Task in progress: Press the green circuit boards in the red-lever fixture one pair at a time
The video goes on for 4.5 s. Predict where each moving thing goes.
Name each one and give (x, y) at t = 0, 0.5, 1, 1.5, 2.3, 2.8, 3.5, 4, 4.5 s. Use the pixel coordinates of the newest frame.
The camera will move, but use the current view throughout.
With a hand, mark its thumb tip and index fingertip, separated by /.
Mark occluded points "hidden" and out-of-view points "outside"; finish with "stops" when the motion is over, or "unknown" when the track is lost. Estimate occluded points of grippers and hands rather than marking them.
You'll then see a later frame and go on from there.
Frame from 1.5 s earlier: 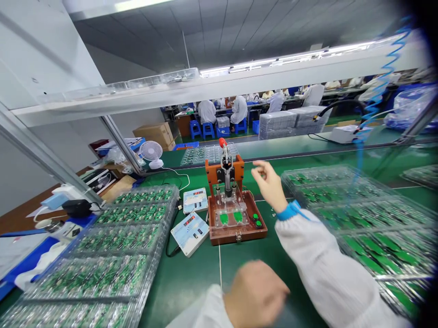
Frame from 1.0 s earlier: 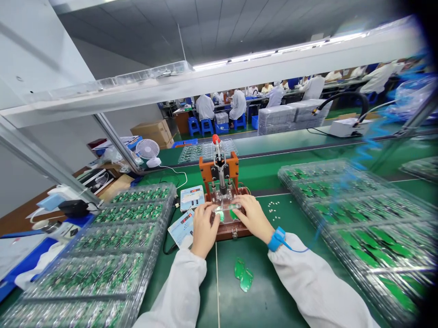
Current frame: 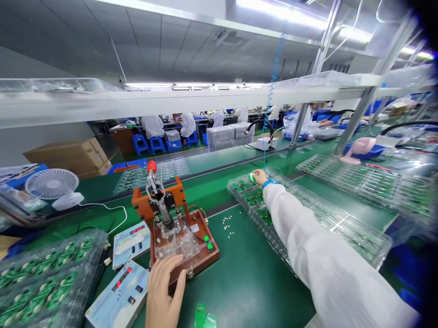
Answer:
small green circuit board: (200, 315) (200, 315) (200, 315) (202, 321) (203, 253) (190, 247) (188, 245) (184, 252) (184, 252)
small green circuit board: (210, 323) (210, 323) (210, 323) (210, 323) (198, 318) (197, 315) (171, 258) (168, 260) (168, 260)
left hand: (182, 271)/(182, 260) (183, 274)/(185, 264) (183, 274)/(188, 268) (195, 308)/(200, 307) outside outside/(197, 322) (171, 262)/(171, 261) (175, 280)/(177, 278) outside
right hand: (249, 171)/(252, 169) (247, 174)/(250, 172) (249, 154)/(249, 157) (197, 297)/(203, 303) (200, 267)/(198, 257) (188, 255)/(185, 247) (189, 258)/(185, 251) (203, 214)/(200, 208) (131, 143)/(135, 156)

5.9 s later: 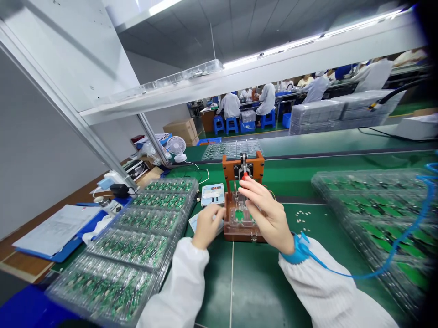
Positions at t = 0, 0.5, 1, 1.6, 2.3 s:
left hand: (223, 213)/(225, 217) (217, 227)/(217, 200) (214, 226)/(214, 197) (213, 231)/(213, 198) unknown

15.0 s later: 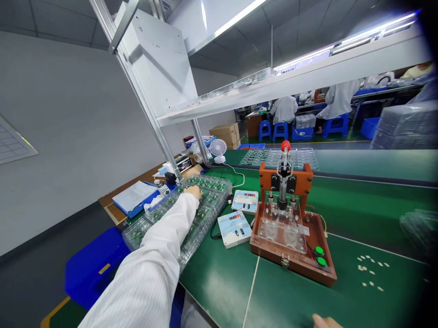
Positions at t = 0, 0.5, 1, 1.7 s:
strip of joined green circuit boards: hidden (200, 192) (239, 236) (280, 305)
left hand: (204, 192)/(199, 193) (204, 191)/(200, 193) (234, 235)/(233, 231) (274, 303)/(278, 296)

